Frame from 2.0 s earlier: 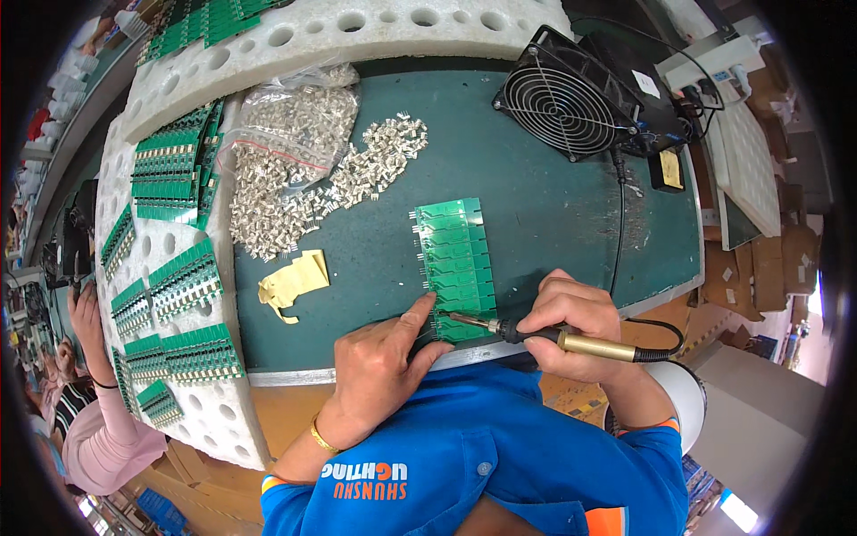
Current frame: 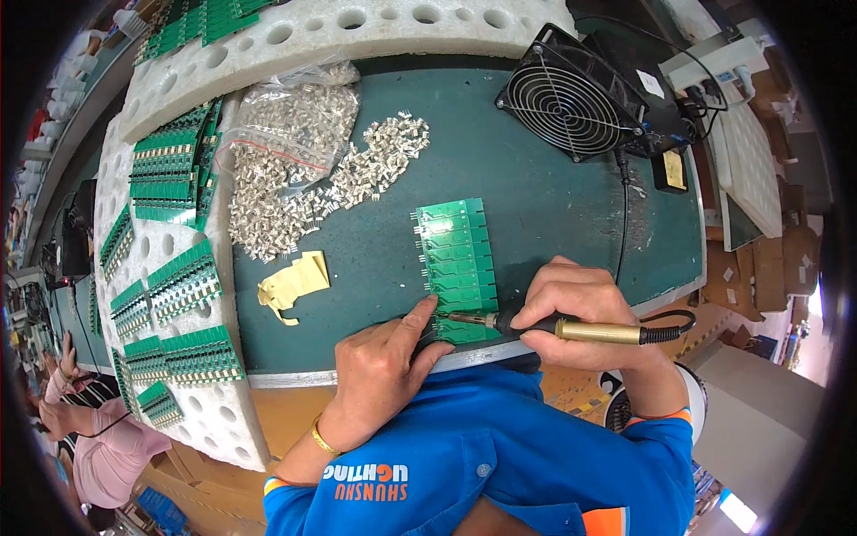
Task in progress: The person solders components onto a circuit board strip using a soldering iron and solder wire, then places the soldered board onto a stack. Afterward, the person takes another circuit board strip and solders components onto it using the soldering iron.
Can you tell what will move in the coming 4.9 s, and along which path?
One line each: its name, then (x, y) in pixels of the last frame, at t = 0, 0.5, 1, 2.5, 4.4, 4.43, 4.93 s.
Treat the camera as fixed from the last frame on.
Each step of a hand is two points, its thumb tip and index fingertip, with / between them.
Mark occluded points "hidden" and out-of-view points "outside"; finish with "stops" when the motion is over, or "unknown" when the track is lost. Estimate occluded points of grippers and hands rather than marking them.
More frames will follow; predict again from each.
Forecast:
soldering iron with gold and black handle: (536, 323) (532, 327) (563, 327) (521, 384) (515, 388) (515, 388) (508, 393)
right hand: (526, 335)/(526, 324) (525, 338)/(523, 326) (553, 334)/(555, 319) (514, 391)/(513, 372) (506, 402)/(507, 375) (506, 404)/(507, 375) (491, 413)/(500, 384)

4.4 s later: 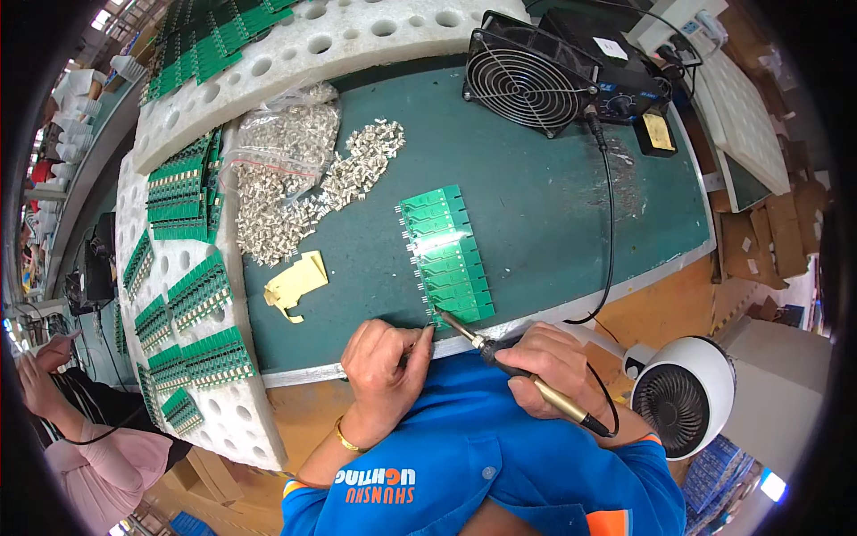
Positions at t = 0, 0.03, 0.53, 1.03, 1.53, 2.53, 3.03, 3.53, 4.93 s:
thin solder wire: (422, 331) (422, 331) (423, 331) (423, 330) (425, 330) (425, 329) (425, 328) (427, 328) (392, 333)
left hand: (428, 331)/(416, 344) (428, 331)/(416, 344) (427, 335)/(416, 346) (428, 332)/(417, 343) (429, 330)/(418, 340) (428, 329)/(417, 338) (427, 328)/(415, 337) (429, 329)/(418, 335) (392, 338)/(377, 346)
right hand: (504, 382)/(504, 355) (505, 384)/(504, 355) (493, 396)/(498, 364) (495, 398)/(499, 362) (491, 400)/(498, 366) (493, 400)/(499, 365) (497, 388)/(501, 361) (498, 392)/(502, 365) (521, 388)/(519, 359)

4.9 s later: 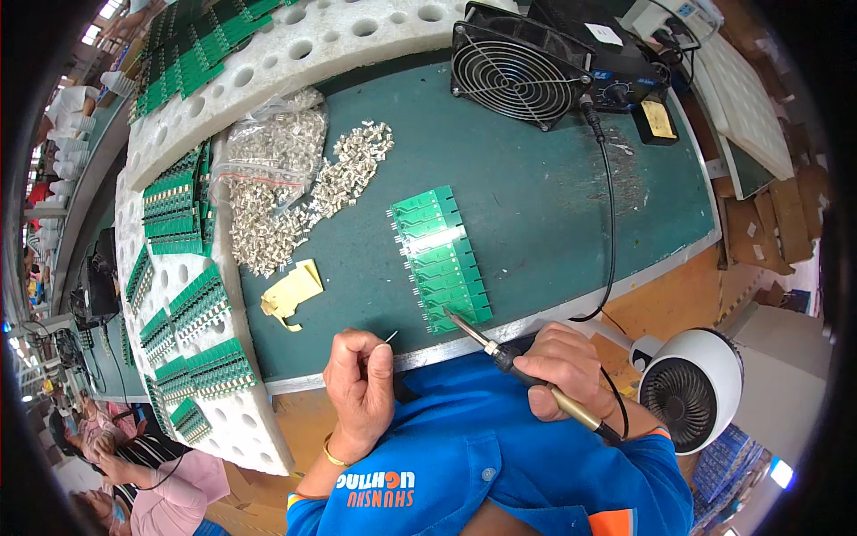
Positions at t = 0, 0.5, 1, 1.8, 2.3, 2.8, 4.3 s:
soldering iron with gold and black handle: (525, 370) (522, 380) (517, 378) (516, 377) (516, 376) (517, 378) (515, 391)
thin solder wire: (390, 338) (417, 341) (423, 340) (427, 342) stops
left hand: (390, 343)/(376, 352) (416, 349)/(409, 348) (422, 348)/(416, 348) (426, 350)/(421, 348) stops
right hand: (520, 392)/(518, 363) (518, 391)/(515, 370) (514, 388)/(511, 368) (514, 388)/(511, 368) (512, 383)/(509, 367) (511, 389)/(510, 371) (505, 404)/(508, 380)

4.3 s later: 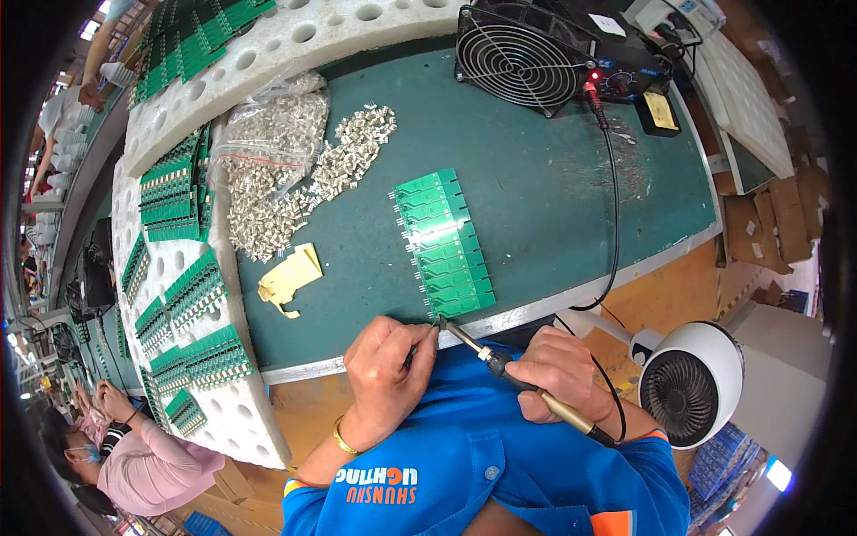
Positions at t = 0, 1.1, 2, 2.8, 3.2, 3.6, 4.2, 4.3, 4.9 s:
soldering iron with gold and black handle: (520, 379) (527, 374) (687, 227) (699, 138) (730, 130) (526, 375) (516, 377) (515, 377) (522, 380)
thin solder wire: (433, 326) (425, 323) (378, 293) (361, 287) (383, 284) (400, 317) (417, 320) stops
left hand: (429, 332)/(425, 332) (425, 329)/(417, 331) (372, 301)/(368, 305) (357, 292)/(354, 298) (384, 283)/(380, 278) (410, 304)/(413, 274) (422, 307)/(427, 279) stops
right hand: (509, 393)/(512, 368) (523, 379)/(523, 360) (718, 256)/(699, 215) (700, 128)/(702, 115) (720, 130)/(723, 110) (517, 382)/(523, 368) (500, 385)/(504, 370) (496, 390)/(504, 369) (504, 388)/(509, 378)

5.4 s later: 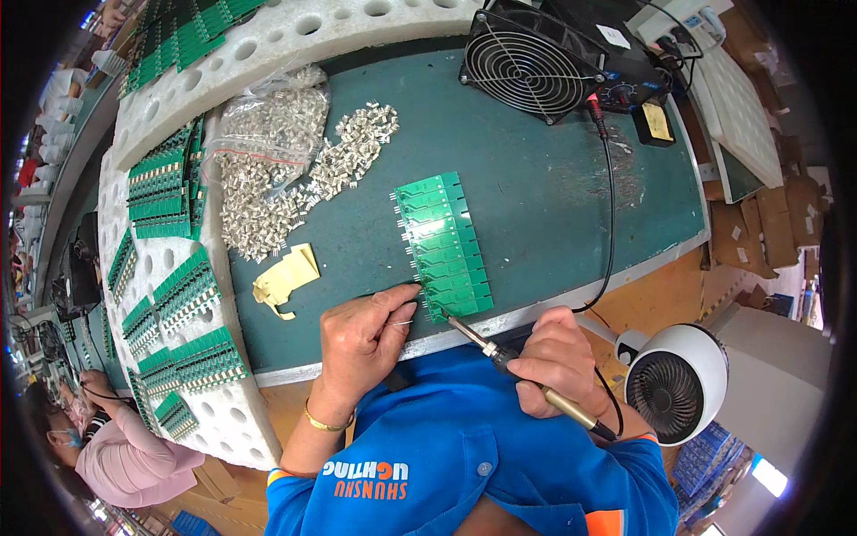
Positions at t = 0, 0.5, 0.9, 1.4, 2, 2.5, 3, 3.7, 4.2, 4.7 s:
soldering iron with gold and black handle: (522, 373) (513, 380) (518, 385) (520, 377) (535, 344) (536, 335) (532, 315) (564, 293) (510, 294) (503, 284)
thin solder wire: (400, 323) (402, 323) (401, 323) (401, 324) (421, 325) (428, 324) (429, 321) (400, 325) (379, 303) (389, 276)
left hand: (410, 307)/(414, 288) (411, 308)/(415, 287) (411, 308)/(415, 287) (412, 310)/(414, 287) (433, 331)/(430, 292) (437, 329)/(436, 296) (437, 327)/(435, 296) (419, 320)/(414, 288) (387, 291)/(389, 282) (399, 272)/(403, 258)
right hand: (509, 376)/(513, 365) (500, 382)/(501, 373) (505, 382)/(505, 376) (510, 379)/(512, 370) (527, 351)/(523, 342) (528, 342)/(519, 336) (530, 333)/(511, 325) (560, 317)/(547, 292) (488, 337)/(489, 303) (483, 313)/(487, 290)

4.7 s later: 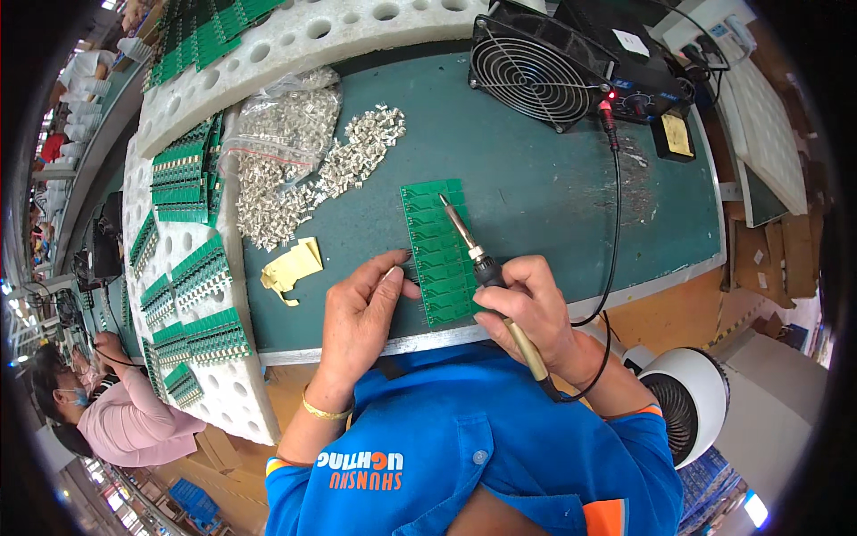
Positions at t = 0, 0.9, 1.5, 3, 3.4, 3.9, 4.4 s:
soldering iron with gold and black handle: (497, 292) (499, 287) (466, 237) (492, 272) (491, 291) (487, 292) (503, 292)
thin solder wire: (390, 273) (393, 254) (341, 246) (358, 252) (360, 255) (364, 256) (369, 255)
green circuit board strip: (441, 252) (440, 249) (384, 236) (401, 245) (404, 251) (408, 256) (413, 262)
left hand: (398, 270)/(406, 256) (407, 250)/(415, 254) (350, 251)/(366, 242) (364, 249)/(378, 250) (367, 252)/(378, 255) (370, 255)/(380, 258) (377, 254)/(384, 260)
right hand: (476, 317)/(478, 297) (481, 306)/(484, 291) (437, 261)/(440, 241) (475, 312)/(473, 275) (478, 330)/(475, 281) (471, 323)/(472, 281) (483, 310)/(484, 281)

